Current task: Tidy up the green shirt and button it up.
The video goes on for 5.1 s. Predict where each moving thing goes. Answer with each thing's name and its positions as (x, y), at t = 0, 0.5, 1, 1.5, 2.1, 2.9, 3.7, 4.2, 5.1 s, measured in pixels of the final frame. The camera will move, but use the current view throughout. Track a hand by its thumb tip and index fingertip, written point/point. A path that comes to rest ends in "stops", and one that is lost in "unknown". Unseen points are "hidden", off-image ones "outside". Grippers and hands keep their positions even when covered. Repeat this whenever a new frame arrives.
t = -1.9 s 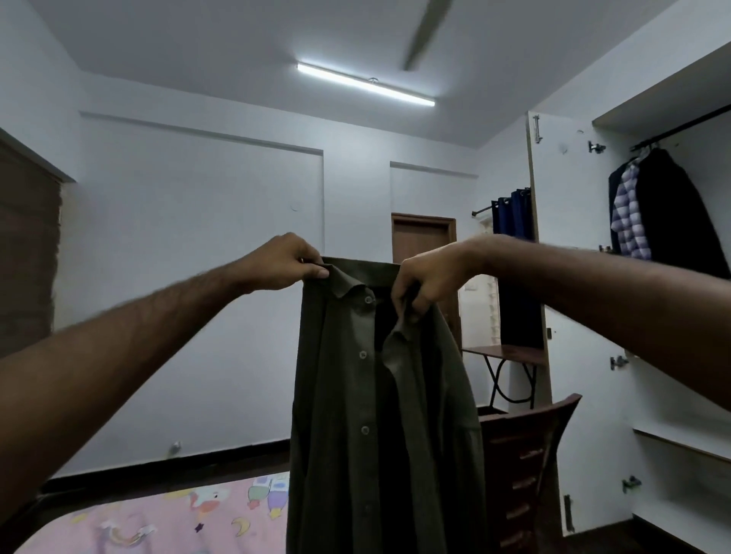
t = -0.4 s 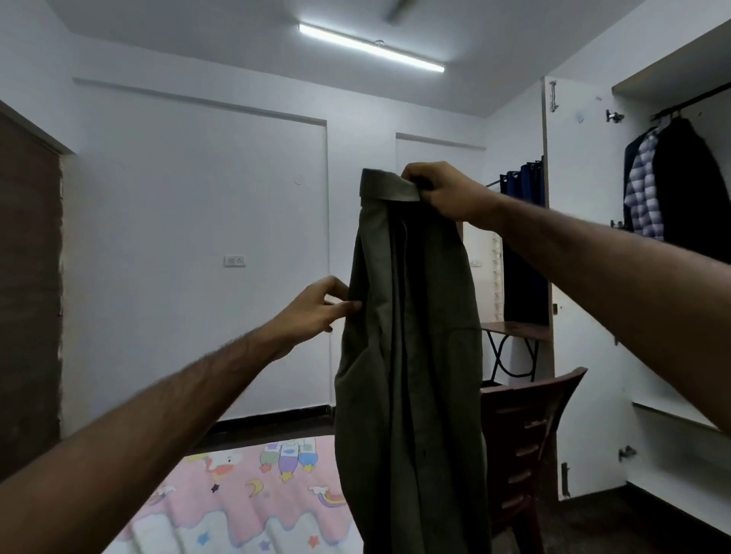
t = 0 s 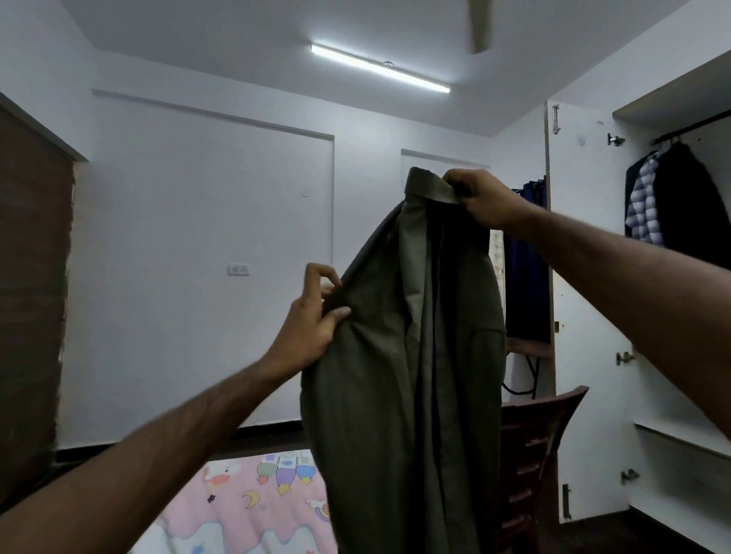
green button-up shirt: (411, 377) (340, 370) (281, 341) (280, 352) (276, 387) (240, 507) outside outside outside
left hand: (346, 306)/(336, 284) (225, 210)/(259, 217) (234, 248)/(185, 207) (204, 244)/(203, 251) (133, 177)/(124, 200) (151, 370)/(158, 361) outside outside outside
right hand: (462, 202)/(442, 204) (446, 161)/(426, 161) (368, 110)/(346, 104) (362, 144)/(356, 137) (368, 196)/(366, 195) (301, 357)/(295, 339) outside outside outside

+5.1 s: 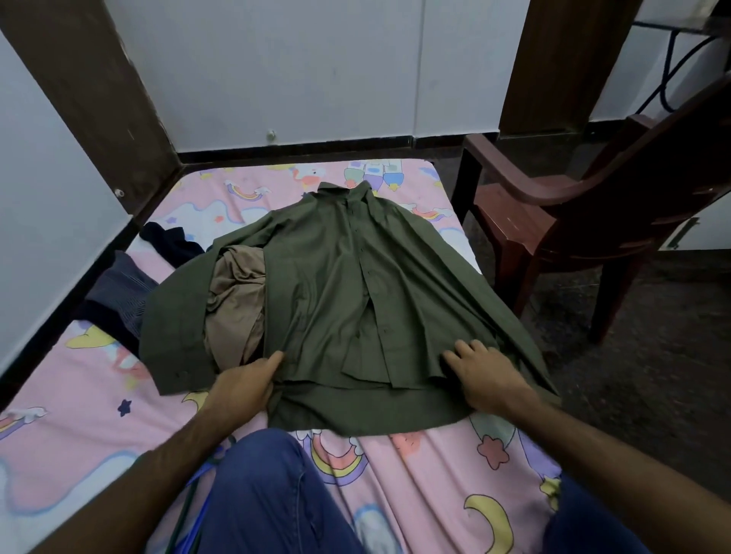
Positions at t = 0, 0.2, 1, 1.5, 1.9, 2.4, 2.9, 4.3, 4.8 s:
green button-up shirt: (348, 303) (362, 302) (367, 336) (371, 360) (374, 345) (370, 349) (366, 349) stops
left hand: (263, 392)/(277, 361) (270, 364)/(271, 350) (218, 429)/(243, 401) (347, 479)/(335, 426) (378, 453)/(358, 415) (363, 442)/(360, 424) (290, 414)/(306, 382) (366, 429)/(359, 427) (367, 422)/(365, 419)
right hand: (460, 382)/(445, 356) (484, 374)/(462, 351) (525, 397)/(490, 378) (429, 474)/(425, 435) (432, 437)/(423, 427) (374, 446)/(376, 395) (412, 406)/(397, 398) (405, 421)/(409, 416) (398, 420)/(401, 416)

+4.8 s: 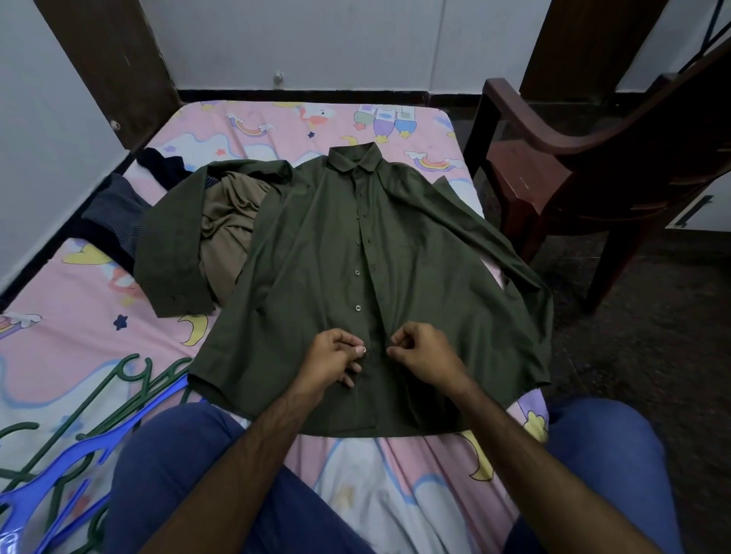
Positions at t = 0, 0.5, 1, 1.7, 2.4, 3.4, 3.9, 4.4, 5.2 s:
green button-up shirt: (363, 278) (361, 279) (362, 279) (362, 278) (364, 282) (375, 330) (371, 324) stops
left hand: (360, 351)/(359, 348) (361, 351)/(362, 349) (359, 353)/(359, 351) (362, 356)/(354, 344) (377, 426)/(369, 357) (384, 445)/(384, 435) (357, 365)/(361, 354) (367, 365)/(366, 363) (368, 364)/(369, 362)
right hand: (391, 350)/(394, 347) (370, 358)/(377, 355) (369, 356)/(374, 353) (372, 366)/(371, 354) (432, 427)/(413, 380) (447, 448)/(418, 443) (373, 367)/(386, 356) (385, 365)/(389, 371) (377, 363)/(383, 365)

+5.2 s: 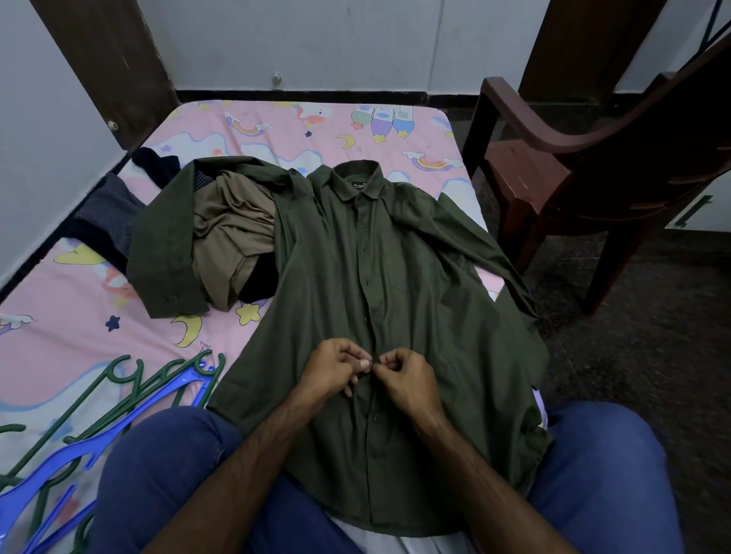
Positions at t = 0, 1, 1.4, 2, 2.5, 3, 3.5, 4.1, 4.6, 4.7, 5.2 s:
left hand: (365, 365)/(365, 363) (362, 367)/(356, 351) (364, 367)/(360, 356) (342, 319)/(351, 305) (365, 320)/(365, 318) (363, 317)/(364, 316) (367, 309)/(359, 309) (363, 319)/(356, 311) (336, 291)/(351, 266) (333, 297)/(348, 274) (366, 286)/(363, 281)
right hand: (373, 365)/(379, 366) (380, 373)/(375, 369) (388, 364)/(388, 361) (371, 326)/(382, 317) (383, 318)/(396, 318) (376, 318)/(377, 316) (378, 324)/(371, 316) (378, 316)/(377, 317) (355, 285)/(369, 276) (356, 291)/(373, 277) (380, 280)/(385, 280)

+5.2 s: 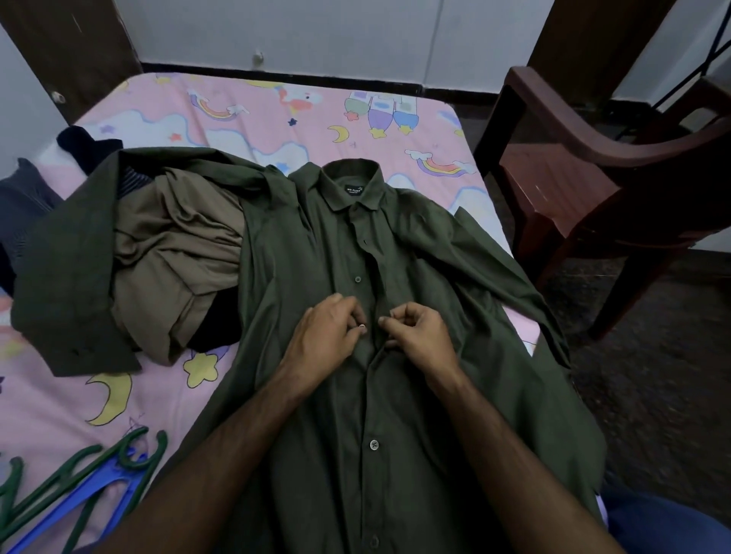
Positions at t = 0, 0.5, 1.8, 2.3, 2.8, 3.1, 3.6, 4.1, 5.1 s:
left hand: (364, 330)/(360, 324) (359, 325)/(360, 319) (353, 315)/(349, 300) (334, 271)/(350, 258) (356, 284)/(351, 279) (358, 286)/(356, 282) (356, 284)/(360, 278) (355, 287)/(357, 280) (346, 289)/(356, 282)
right hand: (381, 322)/(389, 324) (365, 326)/(370, 328) (351, 284)/(368, 270) (351, 284)/(365, 265) (378, 277)/(379, 284) (374, 279)/(381, 282) (373, 281)/(375, 281) (364, 285)/(367, 284) (366, 286)/(368, 288)

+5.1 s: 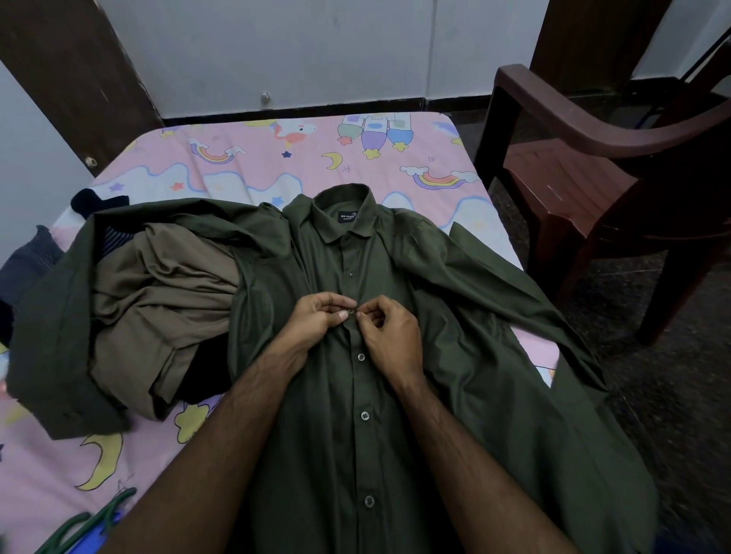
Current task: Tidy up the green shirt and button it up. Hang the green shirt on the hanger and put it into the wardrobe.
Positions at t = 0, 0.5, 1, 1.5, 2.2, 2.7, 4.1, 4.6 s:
green button-up shirt: (364, 412) (347, 422) (347, 422) (347, 422) (347, 422) (347, 422) (360, 357) (375, 369)
blue plastic hanger: (94, 540) (94, 540) outside outside outside (234, 186) (442, 48) (332, 138)
left hand: (342, 321)/(351, 312) (315, 378)/(323, 361) outside outside outside (96, 308)/(105, 249) (385, 204)/(376, 214) (403, 193)/(417, 164)
right hand: (361, 315)/(363, 317) (358, 339)/(358, 314) outside outside/(22, 535) outside (282, 225)/(278, 120) (509, 45)/(481, 54) (346, 11)/(336, 38)

